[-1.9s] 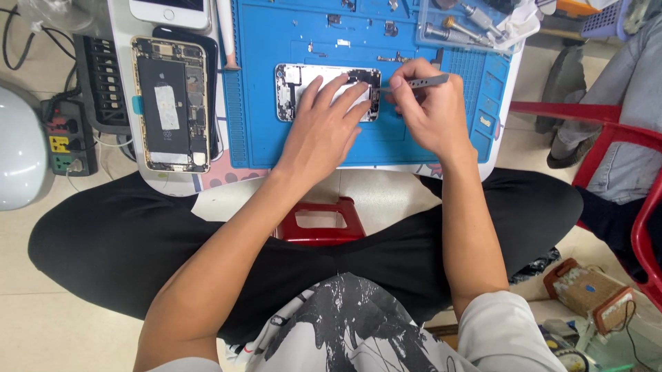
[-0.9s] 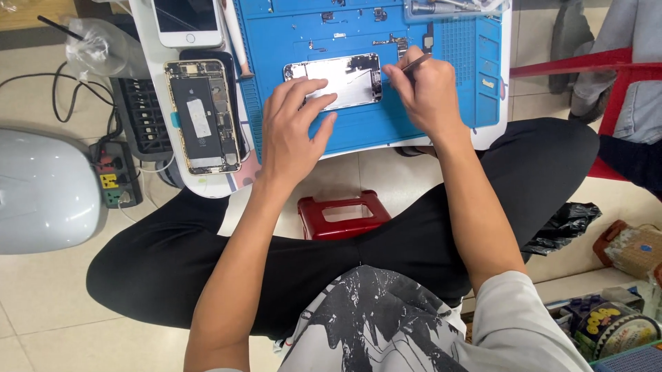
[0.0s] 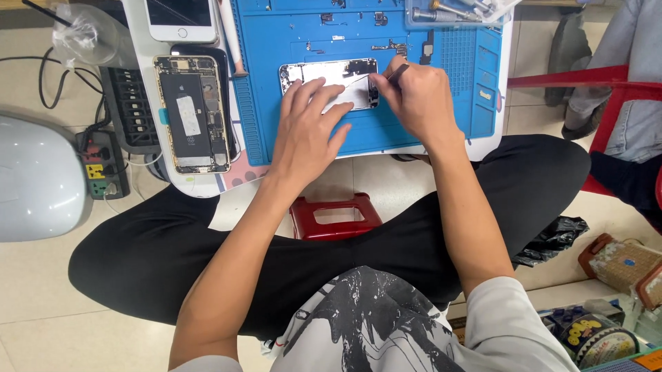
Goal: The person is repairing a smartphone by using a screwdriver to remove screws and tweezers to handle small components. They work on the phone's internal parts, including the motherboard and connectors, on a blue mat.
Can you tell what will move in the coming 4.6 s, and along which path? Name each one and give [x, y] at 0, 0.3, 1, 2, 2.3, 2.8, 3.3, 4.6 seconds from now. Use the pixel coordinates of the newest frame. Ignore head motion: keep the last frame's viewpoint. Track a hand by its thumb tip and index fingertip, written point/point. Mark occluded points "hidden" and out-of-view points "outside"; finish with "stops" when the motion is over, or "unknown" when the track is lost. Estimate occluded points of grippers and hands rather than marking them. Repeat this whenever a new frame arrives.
curved metal tweezers: [395, 75] [395, 75] [389, 76] [405, 77] [419, 81] [428, 81] [479, 117] [452, 158]
left hand: [349, 121]/[350, 104] [351, 121]/[353, 104] [353, 124]/[356, 106] [363, 110]/[364, 97] [372, 107]/[371, 95] [377, 103]/[377, 101] [398, 114]/[397, 112] [405, 133]/[407, 132]
right hand: [373, 75]/[393, 84] [374, 75]/[394, 83] [371, 76]/[395, 85] [380, 75]/[391, 90] [390, 75]/[394, 95] [401, 75]/[400, 94] [460, 112]/[457, 106] [417, 149]/[424, 151]

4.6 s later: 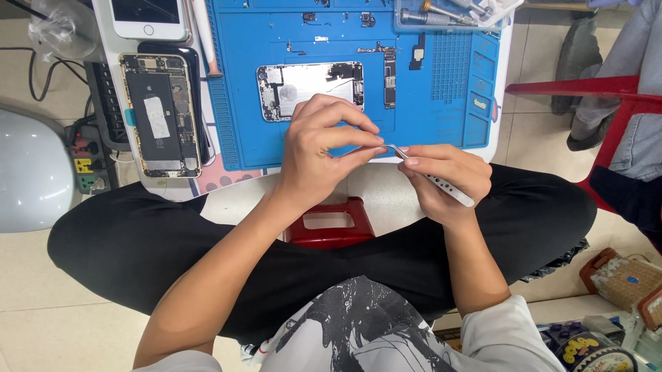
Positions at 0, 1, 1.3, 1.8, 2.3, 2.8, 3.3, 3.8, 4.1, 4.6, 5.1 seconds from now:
curved metal tweezers: [430, 175] [430, 160] [417, 140] [373, 148] [371, 150] [396, 140] [465, 98] [465, 111] [451, 109] [452, 92] [452, 92]
gray precision screwdriver: [462, 4] [462, 4] [462, 4] [462, 4] [462, 4] [462, 4] [462, 4] [462, 4] [462, 4] outside outside
left hand: [381, 145]/[382, 144] [372, 140]/[379, 140] [360, 135]/[367, 129] [335, 116]/[342, 108] [336, 116]/[341, 110] [334, 118]/[340, 114] [337, 131]/[343, 118] [337, 141]/[351, 111] [338, 141]/[344, 115] [361, 135]/[355, 104] [371, 139]/[352, 91]
right hand: [394, 162]/[400, 166] [393, 147]/[397, 147] [391, 134]/[392, 134] [355, 149]/[353, 147] [353, 152]/[349, 149] [372, 139]/[374, 132] [449, 92]/[447, 83] [445, 113]/[450, 99] [442, 120]/[445, 101] outside outside

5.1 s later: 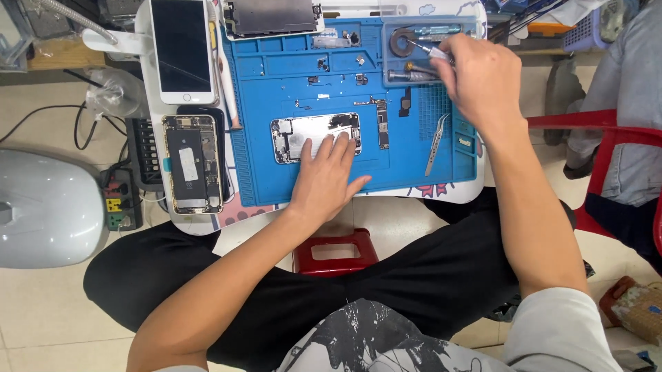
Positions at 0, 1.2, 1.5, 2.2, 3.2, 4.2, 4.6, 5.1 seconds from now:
gray precision screwdriver: [437, 53] [386, 119] [385, 121] [376, 133] [372, 125] stops
left hand: [370, 177]/[352, 137] [367, 180]/[352, 140] [367, 181]/[352, 140] [339, 158]/[349, 145] stops
right hand: [434, 57]/[449, 54] [370, 123]/[371, 120] [369, 123]/[370, 120] [357, 128]/[364, 125] [381, 108]/[381, 111] [371, 115]/[365, 110] [378, 121]/[368, 117] [382, 116]/[371, 111]

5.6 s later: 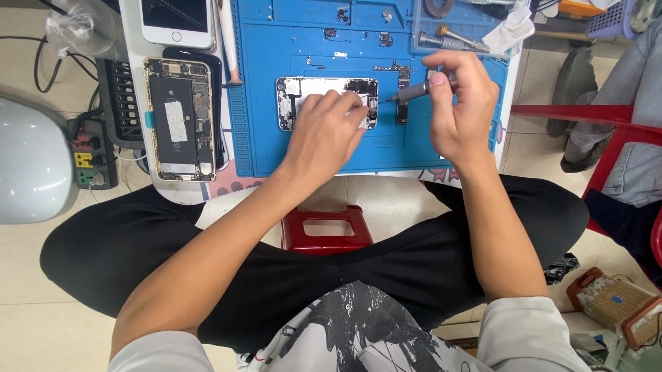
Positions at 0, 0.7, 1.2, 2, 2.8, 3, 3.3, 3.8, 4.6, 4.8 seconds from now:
curved metal tweezers: [474, 122] [474, 122] [474, 122] [474, 122] [470, 134] [510, 112] [591, 118] [524, 122] [485, 155] [475, 154]
gray precision screwdriver: [417, 91] [422, 93] [516, 20] [475, 26] stops
left hand: [361, 130]/[364, 110] [382, 116]/[376, 111] [381, 118]/[384, 113] [365, 118]/[360, 115] [382, 115]/[386, 114] [388, 122]/[392, 121] [395, 130]/[396, 130] [385, 131]/[386, 132] stops
right hand: [439, 74]/[426, 63] [451, 70]/[435, 66] [518, 15]/[502, 3] [499, 43]/[493, 45] [460, 128]/[460, 119] [467, 112]/[478, 111] [493, 113]/[511, 114] [450, 114]/[462, 108] [424, 149]/[437, 145] [421, 150]/[420, 143]

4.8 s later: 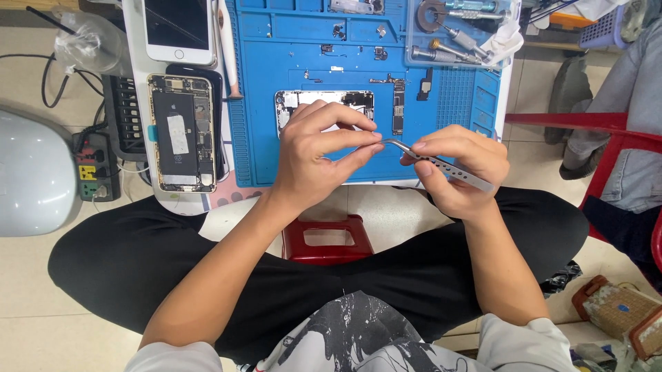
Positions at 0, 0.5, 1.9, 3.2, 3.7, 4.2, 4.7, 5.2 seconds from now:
curved metal tweezers: [439, 164] [437, 165] [424, 153] [436, 167] [435, 168] [434, 165] [400, 162] [388, 168]
left hand: [379, 141]/[380, 142] [377, 142]/[382, 143] [371, 131]/[376, 126] [377, 137]/[381, 132] [378, 138]/[382, 133] [379, 142]/[381, 131] [343, 143]/[350, 131] [342, 143]/[347, 138]
right hand: [414, 160]/[413, 153] [411, 158]/[408, 155] [390, 143]/[393, 137] [405, 141]/[398, 154] [401, 144]/[396, 155] [399, 144]/[396, 152] [381, 157]/[377, 161] [369, 165]/[364, 167]

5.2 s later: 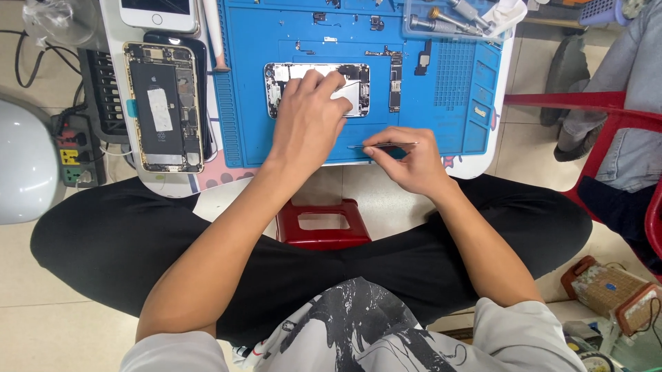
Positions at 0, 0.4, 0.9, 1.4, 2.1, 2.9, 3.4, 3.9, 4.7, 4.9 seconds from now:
curved metal tweezers: [387, 146] [382, 151] [382, 149] [383, 149] [455, 103] [460, 87] stops
gray precision screwdriver: [465, 10] [465, 10] [465, 10] [465, 10] [465, 10] [465, 10] [467, 7] [470, 38] [410, 75] [400, 87]
left hand: [338, 121]/[344, 115] [337, 120]/[343, 114] [337, 114]/[345, 109] [337, 114]/[345, 108] [347, 125]/[351, 101] [359, 129]/[359, 90] [366, 128]/[358, 94] [365, 131]/[359, 94] stops
right hand: [367, 143]/[362, 145] [367, 146]/[360, 148] [363, 152]/[360, 148] [363, 151]/[361, 148] [453, 99]/[440, 89] [483, 67]/[473, 54] [459, 6]/[467, 3] [447, 40]/[457, 28] [388, 81]/[390, 81] [378, 94]/[382, 85]

